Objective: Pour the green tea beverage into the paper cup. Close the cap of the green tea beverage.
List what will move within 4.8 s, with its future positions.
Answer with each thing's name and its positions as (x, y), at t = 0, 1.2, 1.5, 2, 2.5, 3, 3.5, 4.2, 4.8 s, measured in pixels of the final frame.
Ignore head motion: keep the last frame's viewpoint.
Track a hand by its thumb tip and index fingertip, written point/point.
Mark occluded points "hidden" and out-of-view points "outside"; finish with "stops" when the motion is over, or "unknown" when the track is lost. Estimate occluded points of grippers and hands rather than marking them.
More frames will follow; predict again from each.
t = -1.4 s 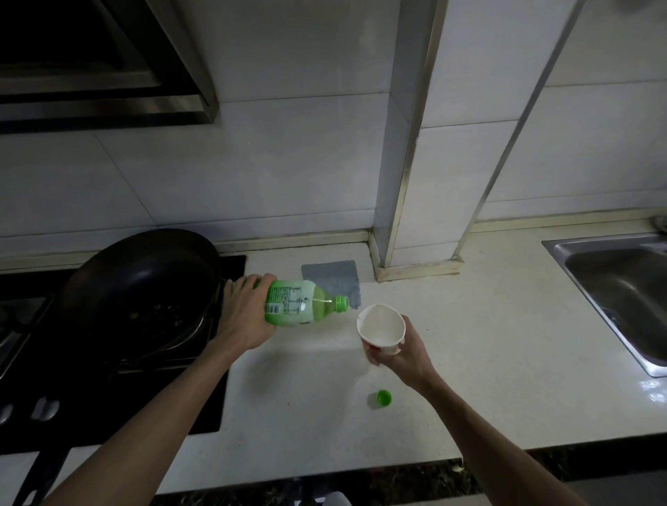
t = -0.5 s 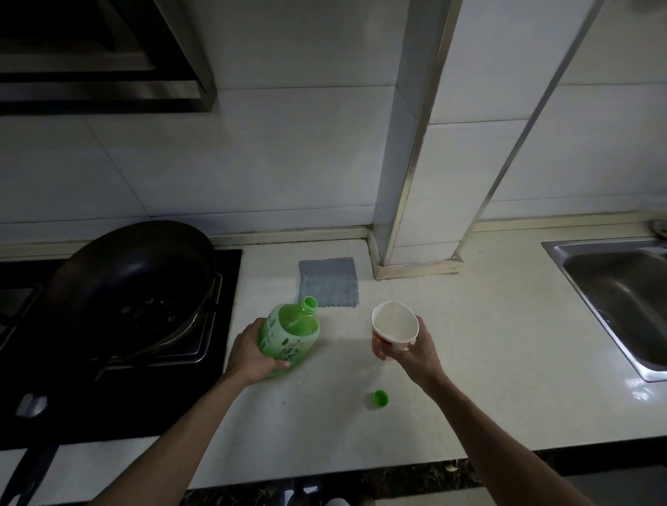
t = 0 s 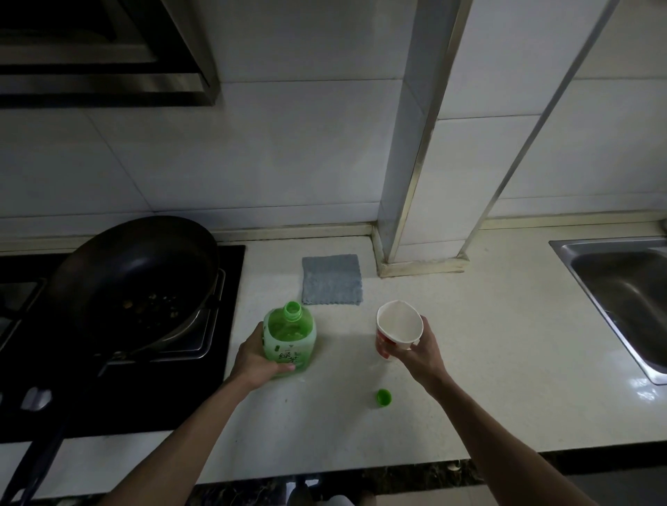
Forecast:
green bottle cap: (384, 398) (384, 398) (382, 396) (364, 372) (266, 306) (267, 316) stops
left hand: (295, 372)/(281, 326) (288, 379)/(275, 342) (288, 379)/(275, 341) (289, 376)/(274, 333) stops
right hand: (382, 344)/(402, 315) (380, 387)/(402, 365) (370, 399)/(384, 389) (357, 372)/(362, 363) (266, 309)/(274, 299) (268, 322)/(266, 304) (256, 320)/(284, 307) (254, 318)/(281, 308) (256, 322)/(274, 303)

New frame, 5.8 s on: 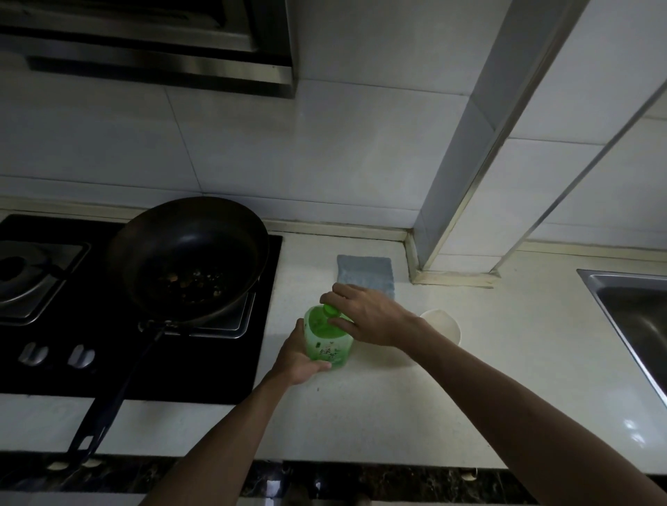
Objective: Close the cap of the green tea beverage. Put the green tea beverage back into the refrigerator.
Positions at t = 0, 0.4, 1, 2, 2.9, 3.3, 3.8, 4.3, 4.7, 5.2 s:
green tea bottle: (328, 337) (327, 338) (327, 334) (309, 221) outside hidden hidden hidden hidden hidden
green bottle cap: (330, 309) (329, 307) (329, 305) (329, 147) hidden hidden hidden hidden hidden hidden
left hand: (333, 368)/(317, 327) (333, 368)/(319, 327) (331, 371)/(320, 322) (251, 239)/(285, 260) outside unknown
right hand: (327, 318)/(322, 297) (316, 310)/(330, 294) (321, 351)/(332, 302) (311, 225)/(322, 170) outside unknown

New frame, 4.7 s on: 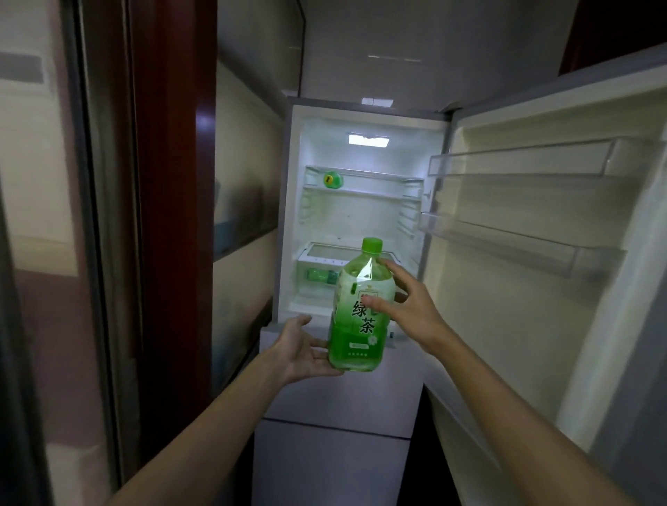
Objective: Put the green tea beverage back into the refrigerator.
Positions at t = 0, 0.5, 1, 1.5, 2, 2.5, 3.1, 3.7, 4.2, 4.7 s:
green tea bottle: (362, 311) (352, 274) (343, 247) (342, 234) (341, 231) (336, 229) stops
green bottle cap: (372, 245) (358, 224) (346, 207) (349, 200) (347, 201) (340, 202) stops
left hand: (314, 318)/(332, 349) (317, 281)/(332, 306) (316, 253)/(327, 272) (315, 239)/(325, 252) (316, 229)/(326, 242) (318, 229)/(327, 240) (323, 230)/(329, 236) (334, 239)/(325, 228) (329, 246)/(321, 247) (327, 250)/(318, 253)
right hand: (362, 299)/(372, 260) (352, 263)/(361, 238) (342, 236)/(349, 216) (344, 224)/(351, 210) (341, 222)/(348, 209) (334, 223)/(343, 210) (333, 222)/(342, 211) (345, 234)/(350, 222) (346, 248)/(352, 243) (358, 254)/(365, 253)

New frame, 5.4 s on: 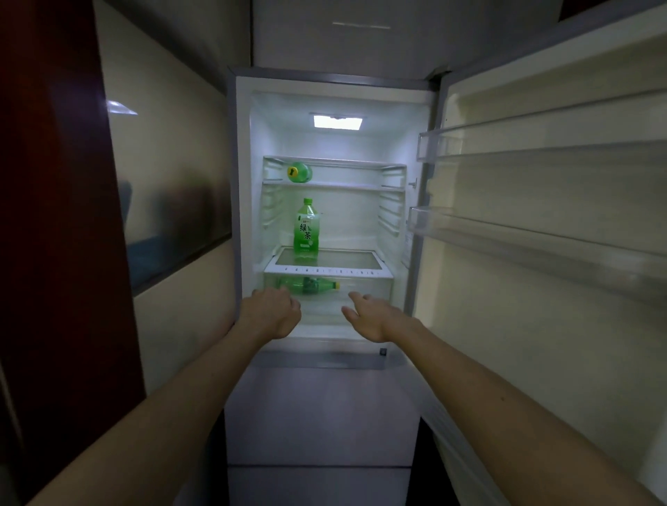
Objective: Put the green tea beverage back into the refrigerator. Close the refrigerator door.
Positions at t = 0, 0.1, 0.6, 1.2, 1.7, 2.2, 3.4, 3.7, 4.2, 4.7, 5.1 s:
upper refrigerator door: (547, 245) (547, 245) (547, 245) (547, 245) (547, 245) (547, 245) (498, 261) (502, 257) (493, 255) (460, 247) (398, 238)
left hand: (292, 295)/(281, 308) (290, 293)/(280, 305) (267, 319)/(255, 322) (312, 371)/(294, 363) (577, 472)/(520, 433) outside outside outside outside outside/(599, 295) (481, 357)/(367, 276)
right hand: (344, 306)/(352, 292) (346, 307)/(354, 292) (340, 327)/(354, 312) (425, 386)/(436, 356) outside outside outside outside outside outside (450, 114)/outside

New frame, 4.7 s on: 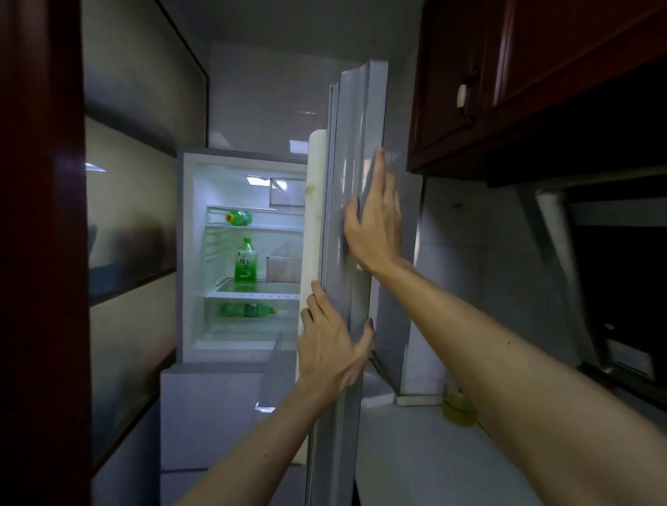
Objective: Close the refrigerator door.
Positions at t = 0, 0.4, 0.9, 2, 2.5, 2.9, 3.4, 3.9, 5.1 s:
upper refrigerator door: (339, 271) (260, 262) (230, 255) (242, 244) (245, 241) (245, 241) (243, 242) (251, 254) (251, 254)
left hand: (370, 316)/(312, 277) (265, 307)/(227, 275) (198, 288)/(179, 272) (164, 258)/(163, 255) (172, 251)/(170, 249) (178, 250)/(175, 250) (178, 251)/(176, 251) (176, 272)/(160, 265) (142, 331)/(141, 322)
right hand: (353, 196)/(383, 148) (244, 204)/(272, 157) (165, 210)/(188, 166) (144, 221)/(153, 186) (156, 220)/(161, 191) (162, 220)/(168, 193) (159, 221)/(167, 193) (184, 238)/(186, 222) (196, 325)/(216, 312)

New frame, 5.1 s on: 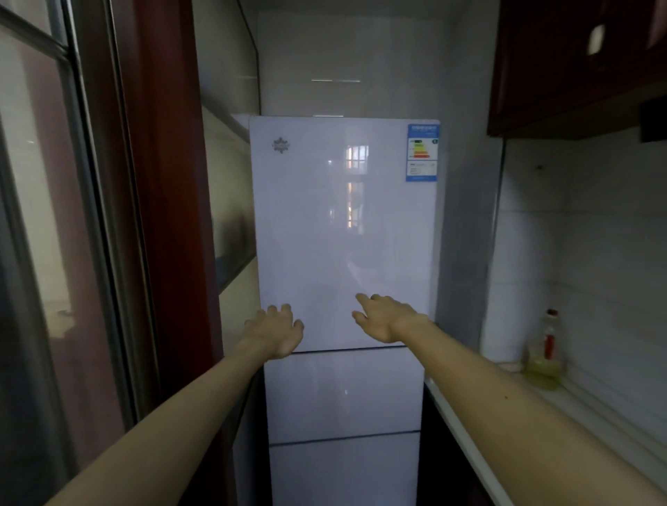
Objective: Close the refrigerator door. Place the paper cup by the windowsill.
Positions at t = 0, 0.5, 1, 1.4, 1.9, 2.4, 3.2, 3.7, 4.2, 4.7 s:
left hand: (298, 318)/(285, 309) (375, 346)/(356, 335) (594, 469)/(537, 439) outside unknown
right hand: (354, 309)/(359, 294) (449, 354)/(449, 335) outside outside unknown

